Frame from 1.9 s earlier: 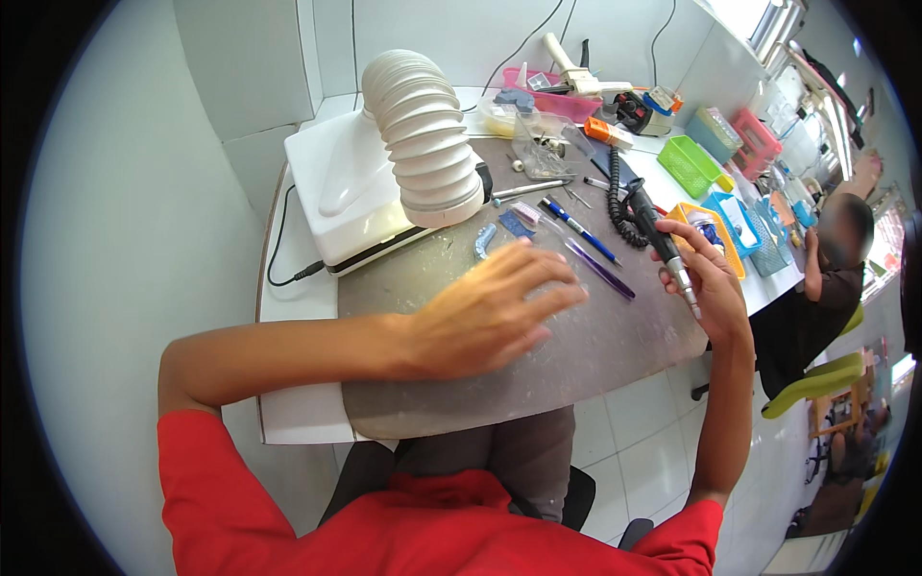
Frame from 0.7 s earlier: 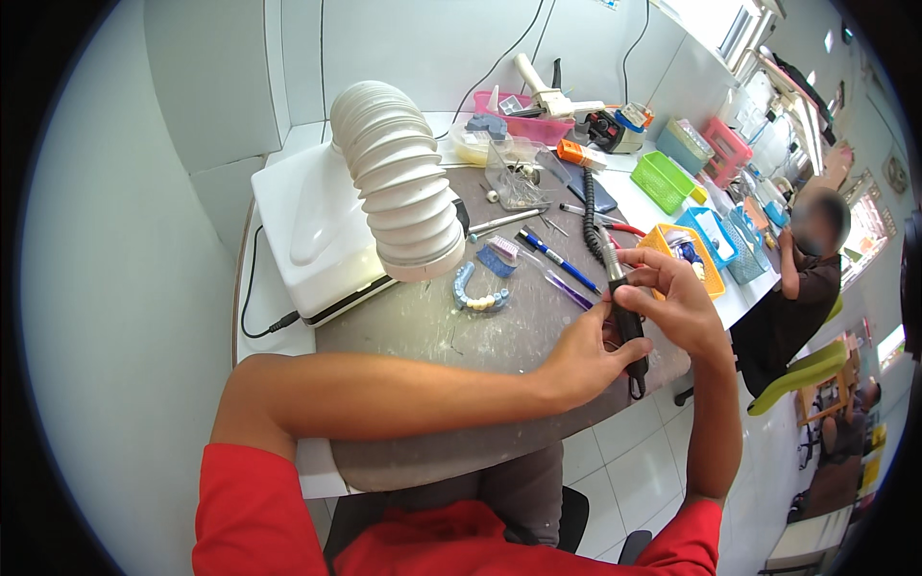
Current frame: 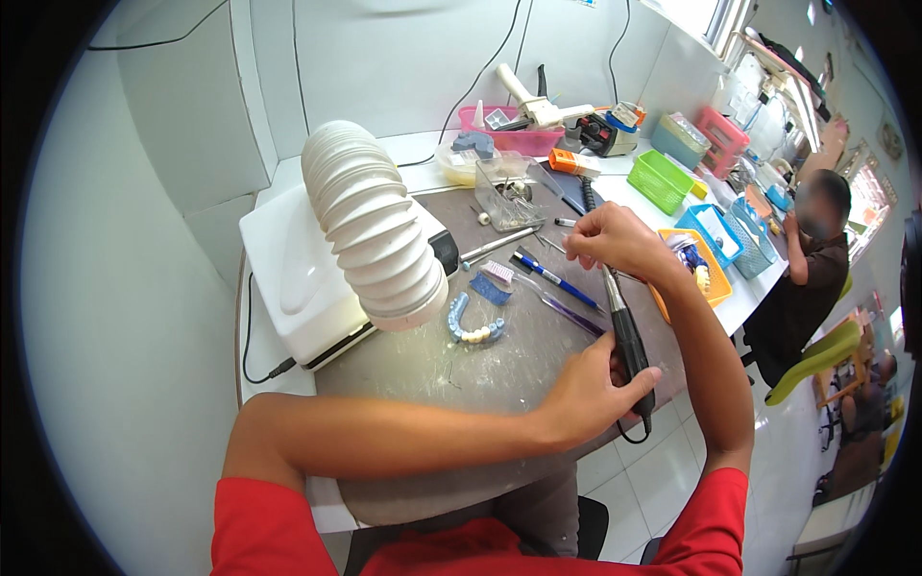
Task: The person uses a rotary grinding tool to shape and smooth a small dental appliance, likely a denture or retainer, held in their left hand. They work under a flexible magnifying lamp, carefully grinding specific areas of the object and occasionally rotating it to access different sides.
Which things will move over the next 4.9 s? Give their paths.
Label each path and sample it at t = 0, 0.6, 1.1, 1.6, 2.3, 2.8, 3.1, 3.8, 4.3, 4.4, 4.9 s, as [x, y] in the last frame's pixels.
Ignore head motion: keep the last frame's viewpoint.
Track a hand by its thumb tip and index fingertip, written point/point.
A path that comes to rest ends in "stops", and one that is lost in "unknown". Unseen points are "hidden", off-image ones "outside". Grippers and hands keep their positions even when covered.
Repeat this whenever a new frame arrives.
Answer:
thin grinding disc on mandrel: hidden hidden hidden hidden [572, 245] [600, 231] [590, 225] [581, 243] [573, 243] stops
right hand: [565, 240]/[581, 255] [522, 176]/[517, 175] [542, 153]/[543, 148] [587, 206]/[587, 202] [580, 247]/[580, 231] [598, 215]/[590, 205] [591, 227]/[584, 216] [589, 241]/[578, 237] [594, 213]/[575, 230] [584, 217]/[570, 230] [574, 222]/[564, 232]

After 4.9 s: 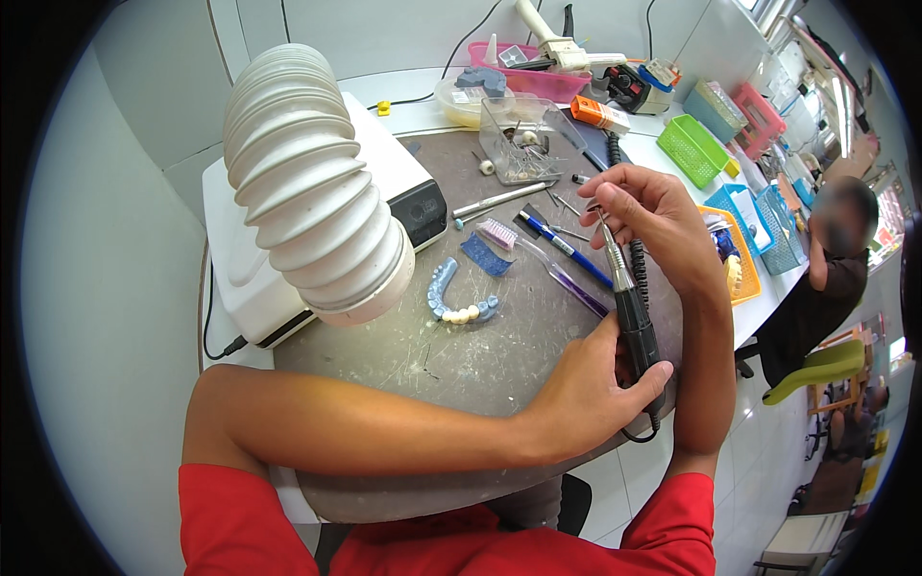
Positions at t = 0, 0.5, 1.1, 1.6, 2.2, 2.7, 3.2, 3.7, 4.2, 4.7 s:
black and silver rotary handpiece: [634, 317] [599, 283] [594, 279] [593, 283] [620, 306] [625, 313] [631, 306] [653, 264] [549, 301] [549, 315]
thin grinding disc on mandrel: [595, 209] [534, 189] [537, 176] [539, 190] [573, 209] [584, 207] [591, 200] [659, 143] [499, 319] [499, 339]
ivory dental bridge: [460, 315] [460, 315] [460, 315] [460, 315] [460, 315] [460, 315] [460, 315] [460, 315] [467, 313] [490, 308]
blue dental arch model: [451, 302] [451, 302] [451, 302] [451, 302] [451, 302] [451, 302] [451, 302] [451, 302] [455, 306] [481, 300]
left hand: [665, 371]/[645, 338] [646, 318]/[619, 288] [629, 310]/[619, 291] [631, 310]/[620, 294] [651, 340]/[629, 320] [654, 347]/[630, 316] [658, 339]/[633, 300] [637, 349]/[629, 290] [449, 327]/[474, 261] [459, 319]/[490, 246]
right hand: [600, 184]/[586, 194] [586, 291]/[631, 276] [577, 276]/[613, 272] [602, 169]/[615, 187] [638, 93]/[627, 76] [636, 91]/[621, 76] [651, 83]/[655, 88] [632, 246]/[631, 230] [515, 298]/[504, 267] [529, 323]/[504, 294]

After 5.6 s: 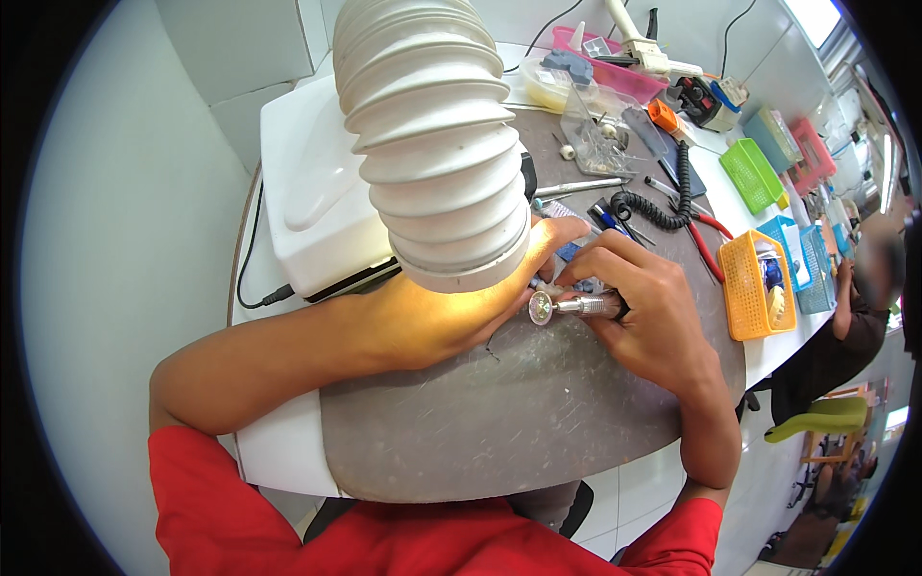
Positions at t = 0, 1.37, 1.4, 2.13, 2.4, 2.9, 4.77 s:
black and silver rotary handpiece: [605, 305] [648, 292] [644, 295] [627, 295] stops
thin grinding disc on mandrel: [540, 308] [622, 278] [617, 283] [589, 283] [584, 284] [584, 286] [586, 291]
blue dental arch model: [559, 285] hidden hidden [539, 237] stops
left hand: [512, 289]/[582, 229] [551, 280]/[565, 272] [549, 279]/[565, 272] [548, 285]/[559, 287] stops
right hand: [583, 308]/[575, 283] [596, 299]/[629, 285] [593, 302]/[630, 289] [561, 328]/[633, 304] [559, 329]/[631, 305] stops

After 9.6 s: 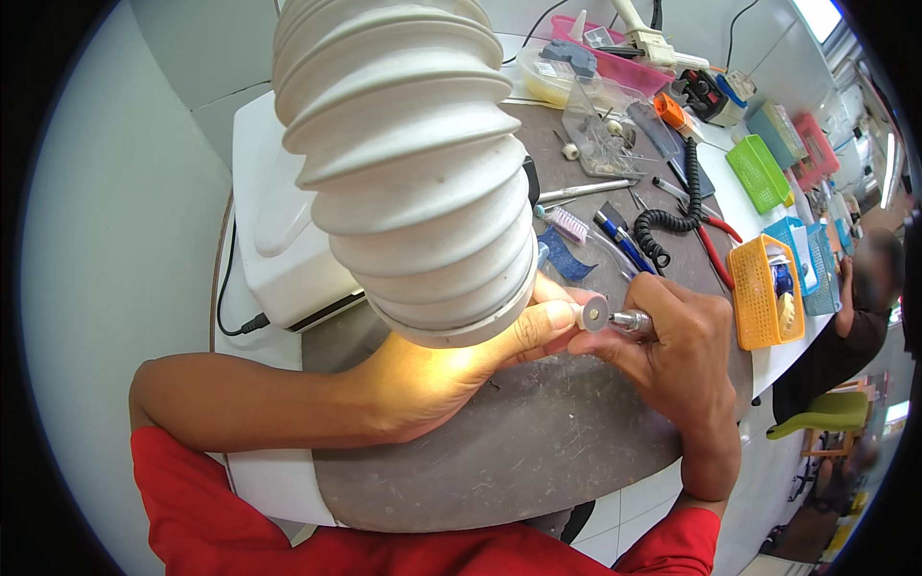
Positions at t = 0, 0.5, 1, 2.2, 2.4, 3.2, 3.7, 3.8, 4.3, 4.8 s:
black and silver rotary handpiece: [638, 324] [638, 324] [643, 336] [659, 361] [662, 333] [644, 322] stops
thin grinding disc on mandrel: [595, 314] [594, 314] [601, 334] [628, 389] [631, 335] [603, 316] stops
left hand: [562, 317]/[562, 321] [561, 317]/[566, 319] [565, 309]/[573, 311] [556, 313]/[570, 295] [552, 308]/[566, 289] [559, 316]/[568, 301] stops
right hand: [561, 360]/[641, 330] [562, 361]/[643, 330] [571, 356]/[643, 335] [590, 343]/[613, 318] [572, 364]/[650, 329] [565, 351]/[647, 331] stops

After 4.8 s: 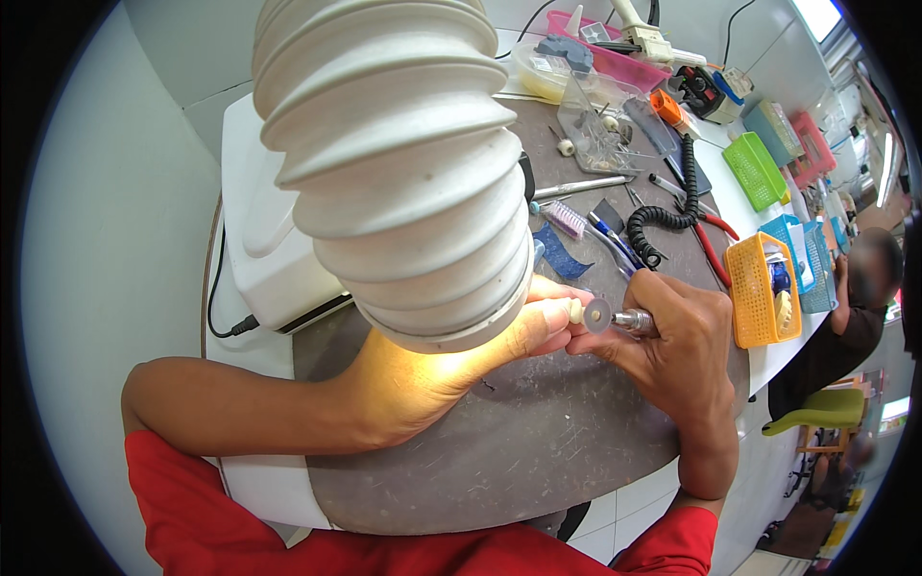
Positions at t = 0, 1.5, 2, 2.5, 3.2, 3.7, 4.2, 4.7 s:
black and silver rotary handpiece: [638, 323] [643, 317] [639, 333] [666, 322] [652, 326] [647, 327] [641, 332] [641, 333]
thin grinding disc on mandrel: [596, 315] [600, 307] [594, 331] [636, 317] [616, 319] [610, 319] [599, 327] [600, 328]
left hand: [556, 318]/[563, 303] [553, 321]/[558, 304] [559, 319]/[563, 306] [562, 331]/[568, 312] [561, 326]/[567, 305] [570, 328]/[559, 324] [569, 328]/[557, 332] [566, 325]/[557, 332]
right hand: [561, 356]/[645, 328] [558, 352]/[646, 323] [561, 360]/[647, 332] [583, 333]/[657, 325] [562, 366]/[652, 327] [561, 374]/[649, 329] [554, 378]/[644, 333] [554, 379]/[643, 335]

